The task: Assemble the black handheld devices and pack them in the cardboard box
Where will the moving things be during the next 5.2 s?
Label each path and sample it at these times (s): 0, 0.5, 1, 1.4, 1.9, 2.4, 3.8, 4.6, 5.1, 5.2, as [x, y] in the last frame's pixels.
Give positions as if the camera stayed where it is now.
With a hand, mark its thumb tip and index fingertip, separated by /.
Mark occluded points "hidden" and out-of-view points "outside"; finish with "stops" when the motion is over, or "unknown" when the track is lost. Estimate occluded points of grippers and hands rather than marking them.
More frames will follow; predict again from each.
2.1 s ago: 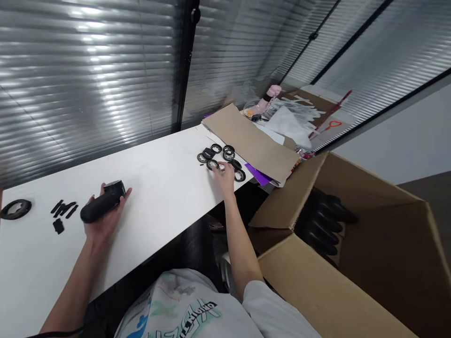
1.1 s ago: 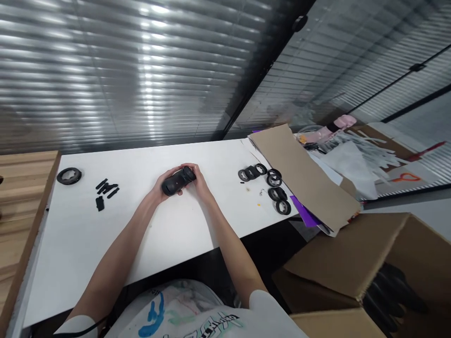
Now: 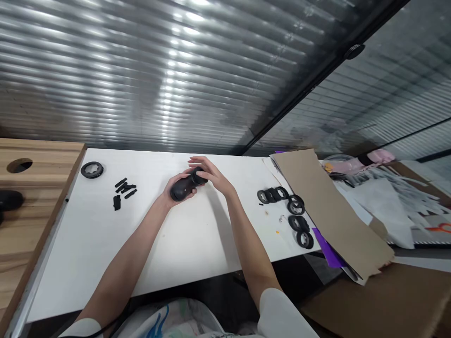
black handheld device body: [185, 186] [176, 180] [177, 179] [179, 179] [178, 180] [177, 181] [180, 181] [176, 181] stops
black ring cap: [200, 176] [185, 167] [186, 166] [189, 167] [187, 166] [186, 167] [189, 167] [185, 169] [182, 170] [182, 170]
left hand: [189, 175]/[195, 168] [180, 163]/[177, 157] [179, 162]/[180, 160] [180, 163]/[178, 160] [181, 163]/[175, 159] [179, 162]/[177, 158] [179, 164]/[165, 156] [175, 164]/[169, 159] [174, 164]/[174, 159] [174, 164]/[176, 160]
right hand: [197, 167]/[190, 160] [174, 141]/[168, 159] [180, 140]/[172, 164] [184, 141]/[176, 161] [177, 145]/[173, 158] [179, 156]/[176, 151] [181, 158]/[169, 161] [175, 158]/[173, 166] [178, 160]/[177, 168] [177, 161]/[177, 168]

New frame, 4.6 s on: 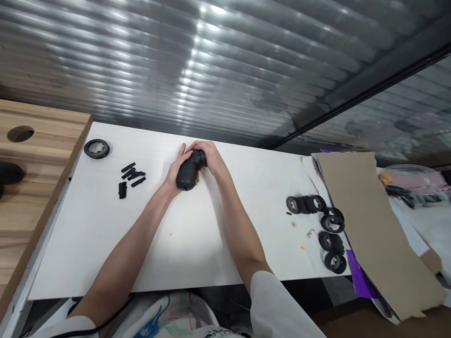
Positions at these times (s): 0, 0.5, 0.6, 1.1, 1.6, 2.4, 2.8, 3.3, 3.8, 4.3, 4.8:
black ring cap: [202, 158] [199, 159] [198, 160] [204, 159] [205, 160] [203, 159] [206, 158] [207, 159] [203, 159] [200, 157] [194, 152]
left hand: [191, 151]/[184, 143] [190, 151]/[190, 144] [189, 151]/[192, 145] [195, 150]/[190, 143] [193, 148]/[183, 142] [190, 152]/[181, 142] [192, 151]/[183, 142] [194, 151]/[182, 143] [193, 151]/[188, 144] [191, 148]/[198, 146] [182, 148]/[194, 152]
right hand: [192, 144]/[188, 153] [195, 147]/[193, 157] [194, 147]/[192, 156] [199, 149]/[191, 153] [200, 148]/[189, 154] [194, 147]/[180, 150] [197, 145]/[187, 153] [197, 148]/[189, 153] [194, 148]/[185, 151] stops

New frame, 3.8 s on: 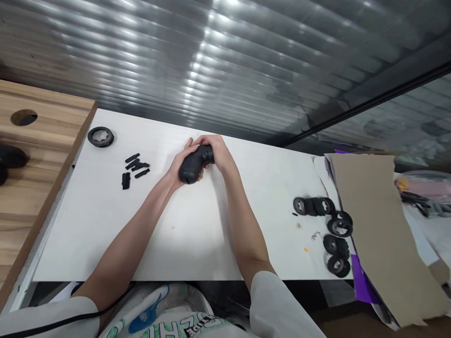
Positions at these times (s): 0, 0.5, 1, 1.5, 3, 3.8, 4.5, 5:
black handheld device body: [194, 164] [191, 162] [188, 157] hidden [190, 164] [188, 162] stops
black ring cap: [209, 153] [206, 151] [200, 145] [206, 149] [210, 158] [210, 156] stops
left hand: [200, 145]/[194, 137] [198, 141]/[205, 140] [188, 141]/[201, 145] unknown
right hand: [202, 141]/[191, 144] [201, 134]/[192, 144] [192, 134]/[190, 144] [206, 135]/[199, 142] [212, 157]/[205, 148] [209, 155]/[204, 146] unknown

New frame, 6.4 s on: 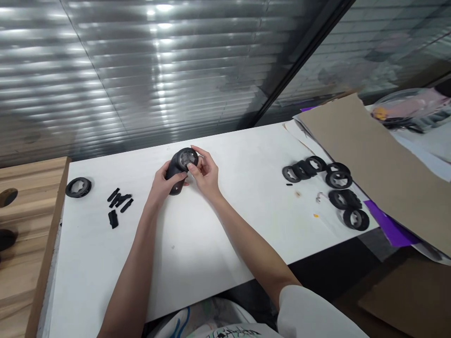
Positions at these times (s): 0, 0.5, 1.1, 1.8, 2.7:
left hand: [189, 173]/[184, 164] [191, 178]/[186, 164] [193, 181]/[187, 168] [193, 180]/[187, 166] [191, 186]/[186, 164]
right hand: [186, 163]/[190, 147] [191, 167]/[190, 144] [194, 167]/[186, 160] [194, 167]/[185, 159] [175, 176]/[182, 151]

